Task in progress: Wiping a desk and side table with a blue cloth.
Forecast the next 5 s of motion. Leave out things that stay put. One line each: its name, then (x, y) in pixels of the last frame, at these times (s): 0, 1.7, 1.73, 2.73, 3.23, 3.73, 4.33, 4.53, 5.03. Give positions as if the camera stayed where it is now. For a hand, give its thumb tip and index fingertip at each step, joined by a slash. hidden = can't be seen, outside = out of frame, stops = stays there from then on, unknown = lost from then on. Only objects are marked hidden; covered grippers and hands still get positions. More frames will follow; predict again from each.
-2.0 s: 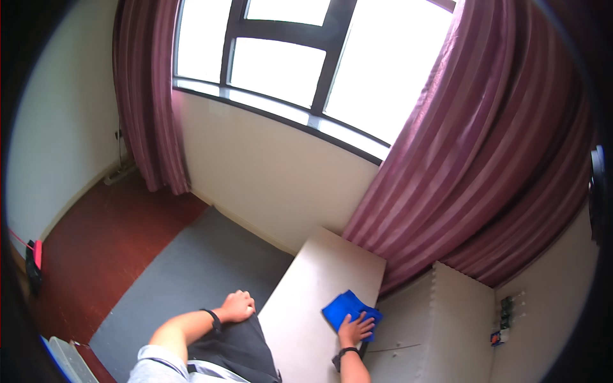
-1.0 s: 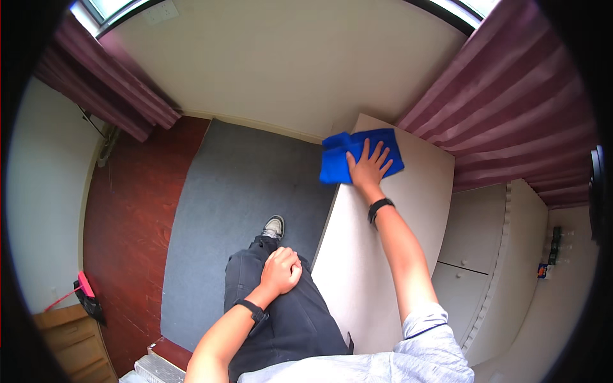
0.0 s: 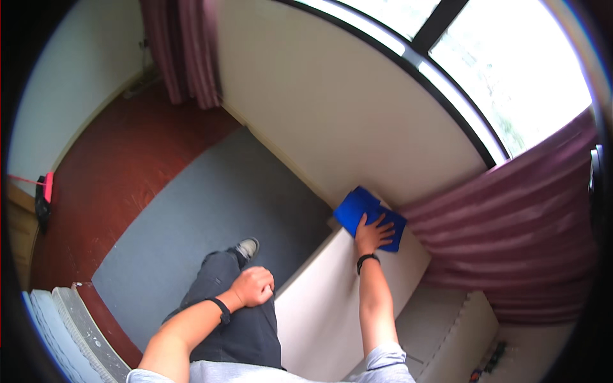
blue cloth: (370, 218) (340, 284) (341, 281) (370, 202) (371, 214) (363, 206) (367, 217) (363, 223) (375, 207)
left hand: (267, 286)/(266, 287) (267, 297)/(269, 294) (266, 297)/(269, 294) (267, 318)/(271, 317) (293, 281)/(294, 283) (291, 251)/(291, 254) (240, 258)/(220, 245) (239, 246)/(220, 238) (243, 247)/(225, 240)
right hand: (364, 216)/(385, 217) (330, 280)/(359, 278) (333, 276)/(362, 274) (373, 194)/(387, 203) (376, 206)/(387, 211) (368, 201)/(378, 202) (365, 240)/(370, 227) (363, 228)/(360, 217) (358, 201)/(363, 203)

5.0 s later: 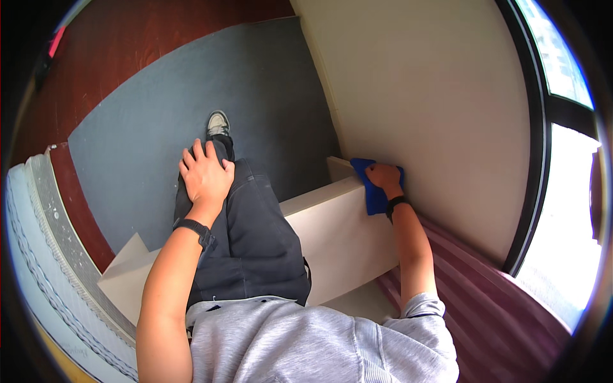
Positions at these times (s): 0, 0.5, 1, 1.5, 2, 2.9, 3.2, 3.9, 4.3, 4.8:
blue cloth: (378, 184) (371, 181) (359, 200) (365, 198) (316, 215) (322, 211) (325, 205) (346, 216) (343, 211) (340, 204)
right hand: (367, 167)/(370, 170) (353, 176)/(356, 171) (347, 195)/(349, 185) (354, 186)/(359, 184) (317, 200)/(318, 197) (311, 197)/(316, 202) (314, 196)/(317, 192) (330, 218)/(343, 207) unknown

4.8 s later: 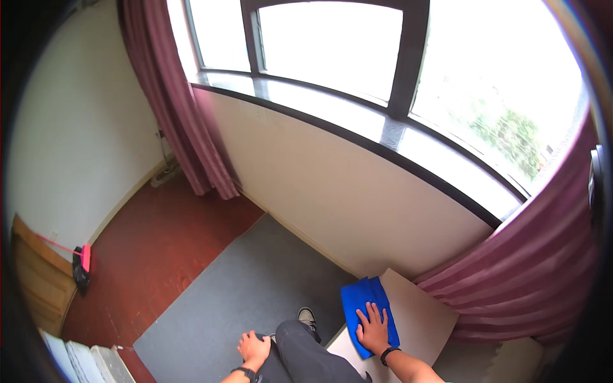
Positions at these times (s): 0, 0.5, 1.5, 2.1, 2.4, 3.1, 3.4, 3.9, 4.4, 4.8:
blue cloth: (370, 315) (362, 319) (353, 322) (341, 351) outside outside outside outside (282, 367) (273, 295)
left hand: (265, 339)/(251, 334) (271, 342)/(263, 335) (370, 321)/(356, 310) (349, 339)/(347, 334) outside/(306, 373) (182, 334)/(185, 331) (143, 330)/(142, 327) (154, 367)/(160, 364) (185, 346)/(189, 350) (197, 298)/(202, 303)
right hand: (360, 328)/(358, 313) (342, 328)/(346, 322) (344, 328)/(369, 319) (326, 351)/(350, 340) outside outside outside outside (280, 382)/(283, 370) (287, 328)/(284, 318)

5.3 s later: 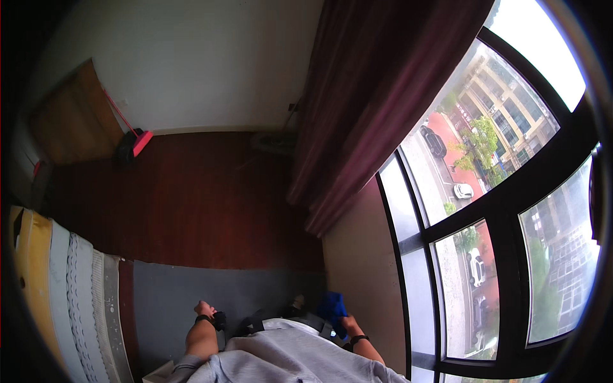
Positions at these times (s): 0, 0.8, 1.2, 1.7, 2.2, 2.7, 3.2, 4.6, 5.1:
blue cloth: (332, 309) (336, 213) (279, 188) (229, 168) (191, 156) (154, 144) (116, 65) (66, 235) (58, 224)
left hand: (201, 301)/(204, 303) (222, 239)/(215, 237) (209, 242)/(211, 242) (196, 258)/(195, 263) (172, 208)/(176, 211) (138, 196)/(141, 198) (35, 178)/(27, 178) (67, 228)/(70, 235) (57, 216)/(60, 222)
right hand: (337, 317)/(334, 315) (324, 204)/(321, 202) (284, 193)/(280, 192) (230, 168)/(230, 169) (184, 153)/(184, 153) (162, 134)/(163, 137) (116, 70)/(121, 63) (92, 165)/(93, 164) (61, 177)/(64, 178)

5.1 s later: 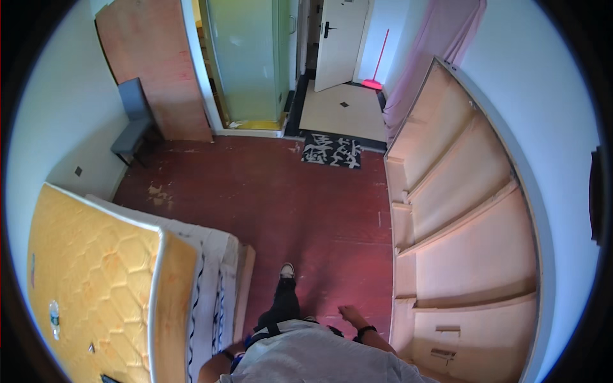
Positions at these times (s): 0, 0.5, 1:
blue cloth: (236, 361) (298, 229) (248, 202)
left hand: (252, 346)/(248, 345) (287, 236)/(287, 227) (253, 203)/(244, 207)
right hand: (338, 305)/(338, 313) (359, 256)/(356, 260) (367, 204)/(365, 210)

